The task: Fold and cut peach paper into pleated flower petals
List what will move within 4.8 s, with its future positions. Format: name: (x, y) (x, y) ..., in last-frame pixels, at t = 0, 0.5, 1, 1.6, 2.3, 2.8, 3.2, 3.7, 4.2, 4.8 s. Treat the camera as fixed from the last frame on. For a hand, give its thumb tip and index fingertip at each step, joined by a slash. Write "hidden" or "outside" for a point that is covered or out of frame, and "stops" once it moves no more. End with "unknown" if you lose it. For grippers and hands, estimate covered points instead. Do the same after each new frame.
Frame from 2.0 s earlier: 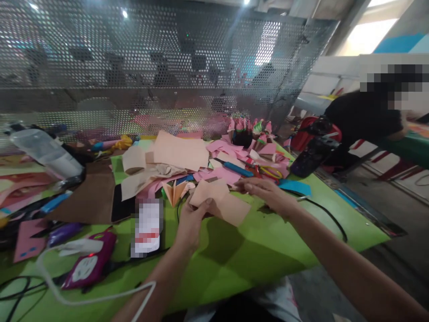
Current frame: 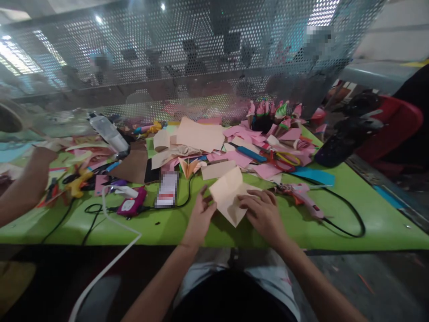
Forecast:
peach paper square: (233, 197) (235, 201) (236, 202) (234, 203) (229, 203) (233, 207) (238, 210) (234, 207) (230, 206) (230, 206)
right hand: (248, 208)/(240, 209) (251, 214)/(243, 214) (251, 215)/(241, 215) (252, 218)/(242, 216) (254, 217)/(240, 213) (251, 216)/(249, 218) (266, 220)/(256, 209) (252, 219)/(244, 205) (250, 216)/(239, 208) (226, 210)/(217, 191)

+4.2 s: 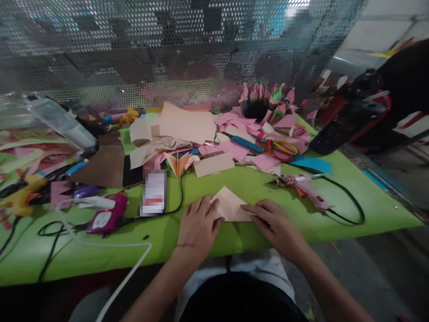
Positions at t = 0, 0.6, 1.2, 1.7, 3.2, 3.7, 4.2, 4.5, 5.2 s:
peach paper square: (230, 206) (230, 205) (225, 195) (218, 165) (234, 167) (228, 174) (229, 180) (230, 184) (220, 162)
left hand: (218, 216)/(218, 200) (223, 226)/(220, 200) (213, 201)/(218, 180) (210, 173)/(209, 160) (216, 169)/(213, 178) (217, 170)/(218, 174) (218, 176)/(219, 180) (219, 178)/(218, 183) (207, 165)/(208, 170)
right hand: (253, 215)/(240, 207) (226, 210)/(213, 189) (225, 191)/(214, 177) (233, 163)/(231, 163) (236, 152)/(238, 154) (226, 163)/(229, 162) (224, 170)/(228, 167) (232, 156)/(238, 160) (236, 150)/(236, 154)

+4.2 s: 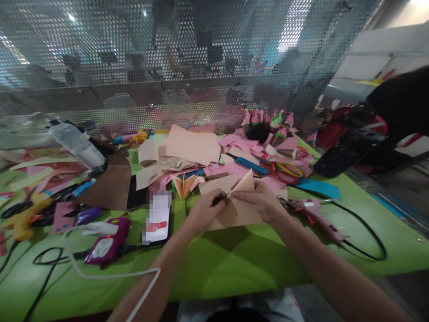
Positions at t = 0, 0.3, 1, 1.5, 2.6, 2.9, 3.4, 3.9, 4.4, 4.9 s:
peach paper square: (237, 206) (239, 210) (228, 186) (230, 185) (236, 191) (236, 192) (236, 189) (238, 191) (238, 188) (240, 186)
left hand: (226, 200)/(226, 204) (227, 203)/(226, 208) (215, 188)/(215, 193) (216, 189)/(217, 194) (217, 190)/(220, 193) (218, 191)/(221, 191) (218, 190)/(223, 189) (215, 197)/(222, 185) (219, 191)/(219, 194) (222, 195)/(224, 191)
right hand: (232, 196)/(236, 191) (241, 181)/(246, 185) (245, 176)/(244, 178) (240, 182)/(244, 179) (228, 195)/(226, 195) (229, 194)/(227, 194) (228, 197)/(226, 193) (225, 197)/(227, 192) (224, 201)/(223, 193) (224, 195)/(223, 194)

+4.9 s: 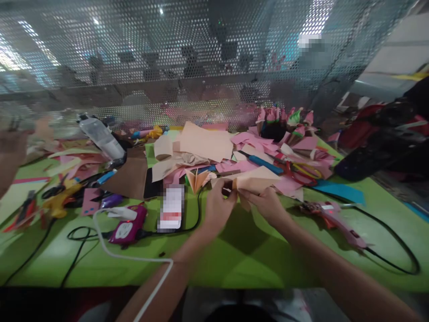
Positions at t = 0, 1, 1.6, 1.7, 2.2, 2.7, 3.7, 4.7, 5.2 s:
peach paper square: (253, 182) (252, 179) (250, 182) (251, 182) (251, 182) (252, 186) (260, 178) (260, 179) (262, 182)
left hand: (234, 190)/(237, 186) (234, 192)/(236, 180) (231, 184)/(233, 183) (232, 185)/(233, 183) (232, 187)/(236, 188) (231, 188)/(235, 190) (242, 190)/(247, 179) (244, 198)/(249, 180) (235, 202)/(242, 176)

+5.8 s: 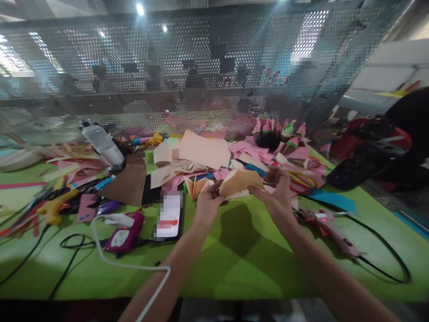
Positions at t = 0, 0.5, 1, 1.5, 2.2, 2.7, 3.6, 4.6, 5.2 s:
peach paper square: (241, 183) (250, 186) (249, 192) (251, 193) (246, 202) (241, 198) (243, 204) (249, 213) (251, 213)
left hand: (228, 197)/(225, 180) (230, 199)/(234, 183) (219, 198)/(229, 189) (218, 197)/(227, 189) (220, 195)/(233, 190) (224, 192)/(227, 188) (229, 196)/(234, 195) (232, 196)/(237, 199) (236, 196)/(239, 201)
right hand: (250, 185)/(268, 169) (244, 192)/(246, 184) (251, 186)/(257, 168) (260, 183)/(249, 178) (247, 195)/(243, 188) (247, 193)/(245, 191) (241, 197)/(242, 194) (239, 196)/(241, 197) (240, 194)/(243, 198)

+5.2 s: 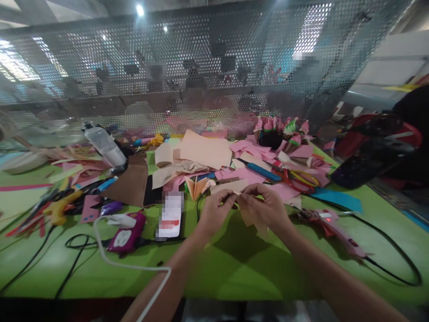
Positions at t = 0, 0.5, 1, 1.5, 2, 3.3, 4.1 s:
peach paper square: (252, 214) (251, 215) (251, 212) (253, 213) (250, 202) (245, 208) (246, 212)
left hand: (237, 196)/(240, 201) (237, 196)/(238, 200) (230, 192)/(234, 196) (235, 198)/(239, 192) (226, 192)/(232, 192) (237, 201)/(239, 197) (237, 203)/(241, 201)
right hand: (241, 194)/(245, 198) (240, 196)/(242, 199) (242, 195)/(242, 191) (240, 197)/(242, 202) (251, 191)/(251, 189) (244, 194)/(246, 195) (241, 197)/(241, 198)

